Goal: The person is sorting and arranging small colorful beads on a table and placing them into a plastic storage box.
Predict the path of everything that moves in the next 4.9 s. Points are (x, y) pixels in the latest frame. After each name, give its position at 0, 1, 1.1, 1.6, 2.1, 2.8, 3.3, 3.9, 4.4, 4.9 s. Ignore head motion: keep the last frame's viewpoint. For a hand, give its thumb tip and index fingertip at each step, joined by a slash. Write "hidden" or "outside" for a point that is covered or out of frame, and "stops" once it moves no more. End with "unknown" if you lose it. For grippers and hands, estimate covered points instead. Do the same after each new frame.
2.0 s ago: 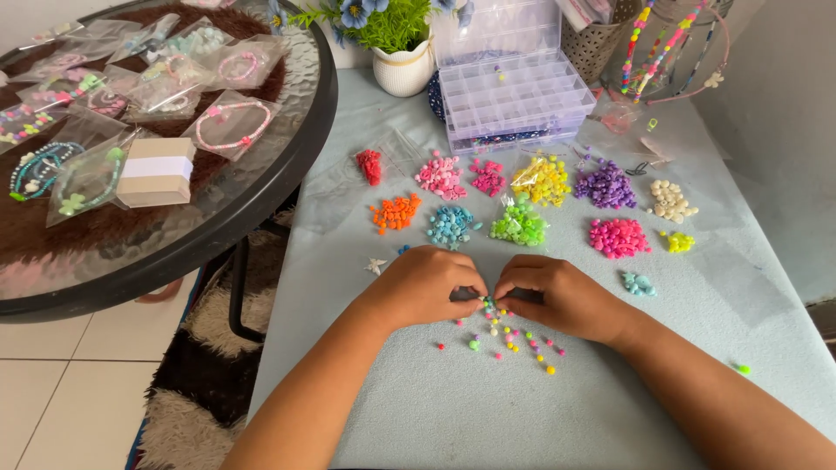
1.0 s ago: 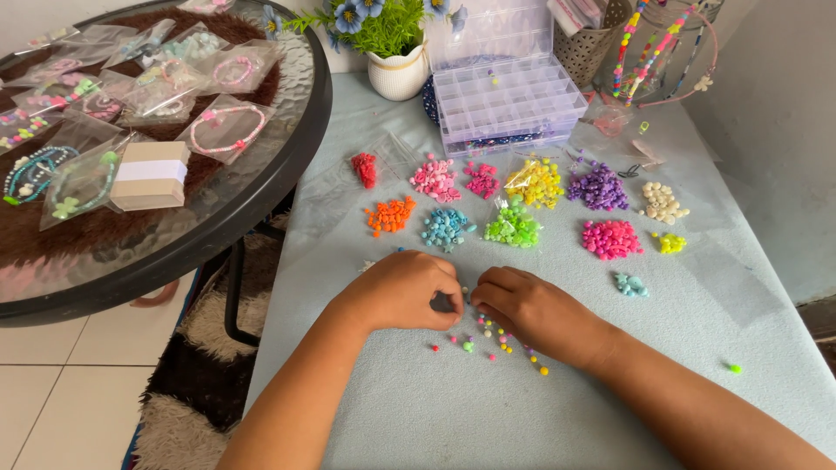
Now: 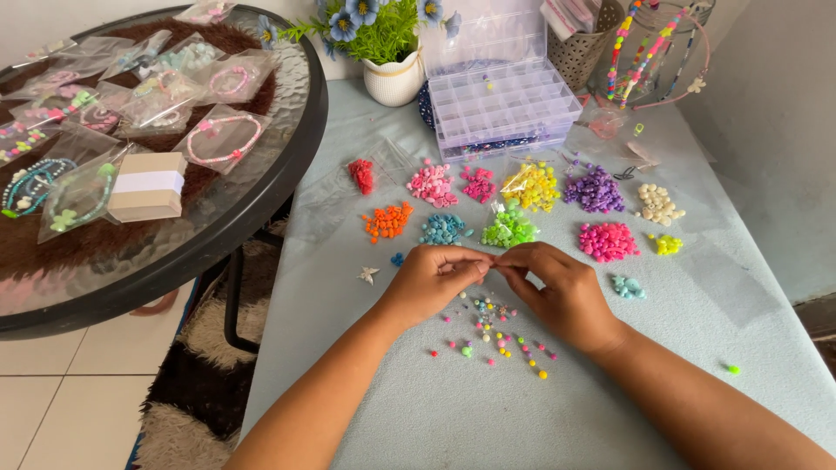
clear bag of green beads: (508, 226) (527, 234) (530, 236) (527, 245) (513, 243) (504, 244) (504, 245) (527, 250) (518, 249) (502, 251)
left hand: (483, 270)/(490, 263) (503, 290)/(513, 254) (504, 293)/(512, 262) (493, 301)/(507, 270) (491, 293)/(499, 262) (464, 281)/(479, 269) (490, 291)/(496, 251) (484, 296)/(513, 265) (482, 288)/(506, 258) (452, 282)/(467, 261)
right hand: (504, 265)/(503, 262) (599, 189)/(603, 181) (596, 194)/(602, 183) (570, 209)/(575, 191) (565, 217)/(563, 206) (521, 345)/(515, 341) (537, 258)/(532, 246) (582, 202)/(588, 192) (566, 214)/(563, 202) (506, 313)/(482, 304)

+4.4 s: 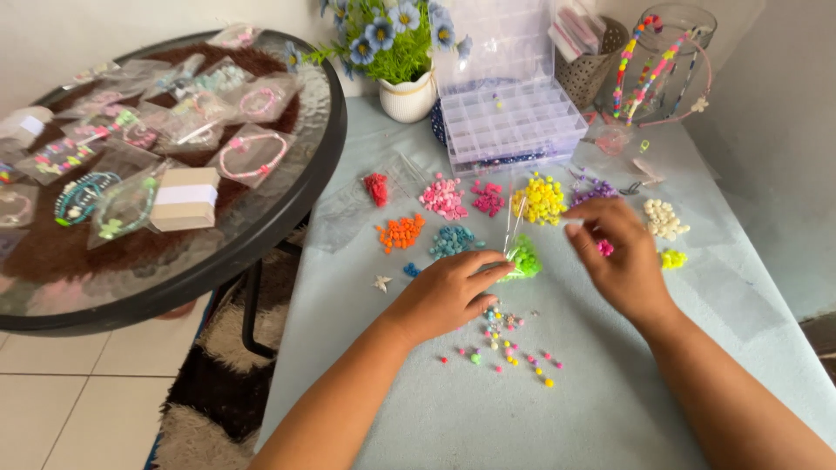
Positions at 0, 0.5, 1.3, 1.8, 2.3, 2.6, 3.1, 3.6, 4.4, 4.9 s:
bunch of mixed-color beads: (503, 342) (503, 342) (494, 343) (496, 343) (493, 342) (491, 341) (489, 341) (489, 341) (485, 334) (485, 334)
left hand: (491, 296)/(512, 267) (462, 289)/(475, 269) (427, 377)/(462, 322) (479, 333)/(475, 318) (471, 356)/(471, 331) (464, 356)/(467, 329) (460, 360)/(470, 330) (467, 355)/(476, 332) (490, 425)/(501, 425) (507, 368)/(516, 360)
right hand: (568, 226)/(565, 214) (513, 319)/(489, 309) (567, 404)/(503, 329) (527, 323)/(512, 310) (515, 338)/(499, 336) (504, 339)/(488, 311) (528, 362)/(503, 341) (518, 373)/(506, 357) (511, 368)/(506, 359) (516, 346)/(509, 340)

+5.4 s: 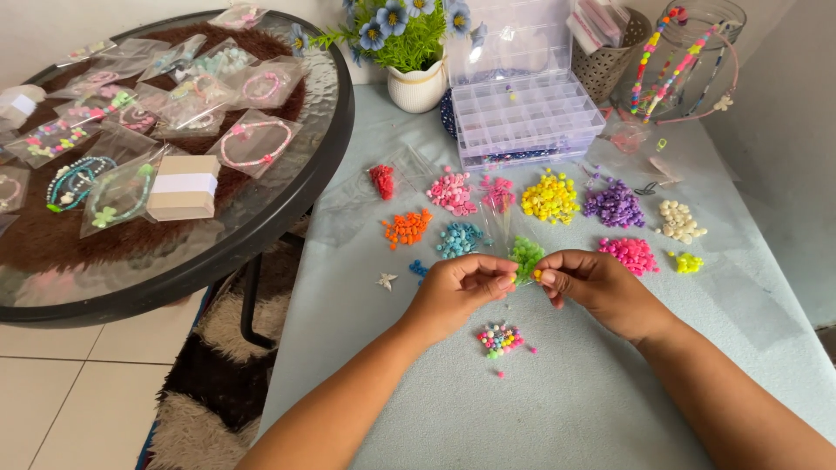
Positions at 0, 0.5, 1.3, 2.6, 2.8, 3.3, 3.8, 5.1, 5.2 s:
left hand: (507, 282)/(511, 269) (510, 290)/(512, 275) (508, 284)/(508, 270) (497, 272)/(498, 267) (495, 302)/(501, 290) (493, 307)/(500, 302) stops
right hand: (542, 275)/(535, 283) (546, 263)/(544, 262) (562, 187)/(557, 181) (537, 261)/(532, 260) (534, 358)/(533, 342) (539, 348)/(528, 344) (534, 352)/(514, 344) (537, 331)/(518, 326) (541, 334)/(518, 327)

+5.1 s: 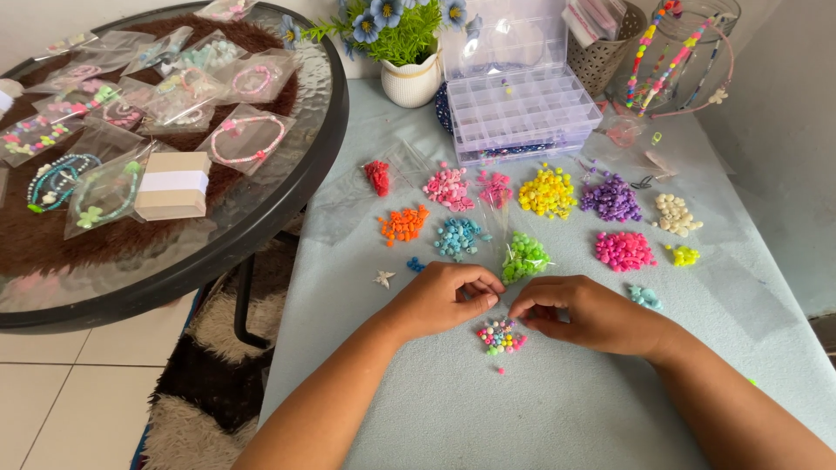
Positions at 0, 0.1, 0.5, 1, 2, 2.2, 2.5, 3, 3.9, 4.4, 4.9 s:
left hand: (493, 300)/(498, 295) (493, 299)/(498, 294) (493, 298)/(498, 293) (493, 298)/(498, 293) (491, 308)/(499, 297) (485, 316)/(500, 299) (484, 339)/(496, 313) (488, 342)/(488, 320) (492, 332)/(494, 319) (489, 329)/(496, 314) (487, 333)/(497, 308)
right hand: (536, 326)/(517, 321) (540, 329)/(517, 322) (530, 348)/(519, 342) (543, 326)/(530, 322) (521, 327)/(508, 318) (524, 326)/(510, 317) (519, 341)/(509, 336) (516, 347)/(510, 343) (587, 233)/(569, 226) (554, 287)/(546, 280) (527, 350)/(513, 345)

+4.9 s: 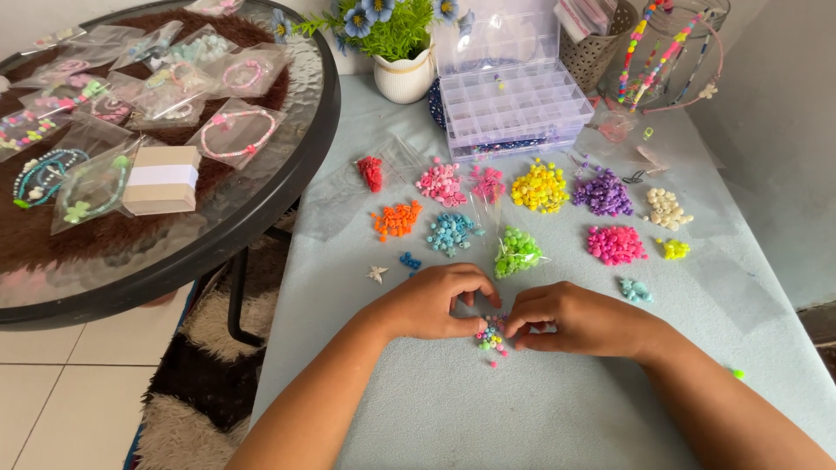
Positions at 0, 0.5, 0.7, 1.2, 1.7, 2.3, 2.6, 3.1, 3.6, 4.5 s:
left hand: (480, 327)/(490, 303) (477, 323)/(490, 300) (472, 302)/(485, 290) (468, 297)/(483, 286) (472, 295)/(486, 283) (489, 296)/(491, 286) (494, 302)/(493, 291) (502, 293)/(492, 284) (502, 289)/(495, 274) (491, 277)/(492, 267)
right hand: (520, 344)/(506, 339) (543, 331)/(529, 326) (554, 302)/(533, 298) (606, 240)/(594, 229) (608, 242)/(590, 230) (523, 314)/(509, 308) (519, 341)/(504, 332) (516, 301)/(501, 290) (535, 268)/(529, 262) (590, 235)/(572, 217)

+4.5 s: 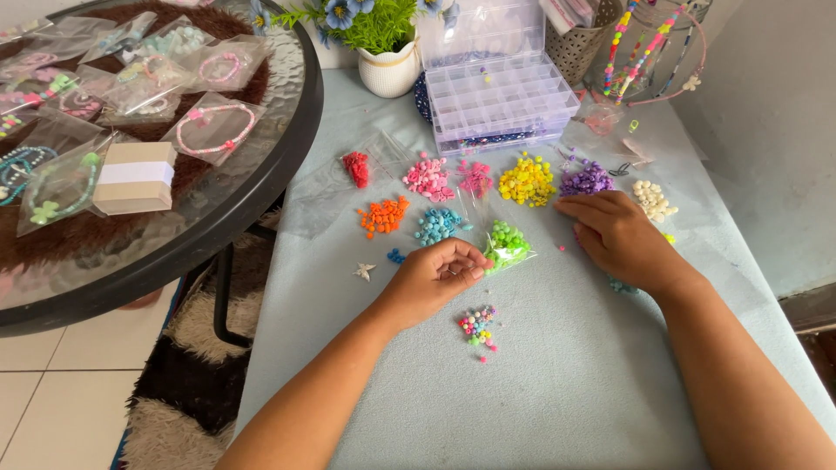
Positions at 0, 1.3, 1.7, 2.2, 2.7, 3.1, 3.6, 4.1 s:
left hand: (482, 271)/(483, 262) (478, 348)/(474, 325) (465, 325)/(464, 318) (469, 310)/(474, 302) (470, 282)/(474, 277) (467, 246)/(469, 235) (468, 179)/(464, 184) (483, 166)/(463, 181)
right hand: (579, 227)/(562, 210) (501, 326)/(494, 320) (493, 344)/(486, 336) (496, 340)/(484, 332) (506, 300)/(496, 296) (523, 255)/(527, 233) (516, 264)/(514, 235) (518, 261)/(517, 234)

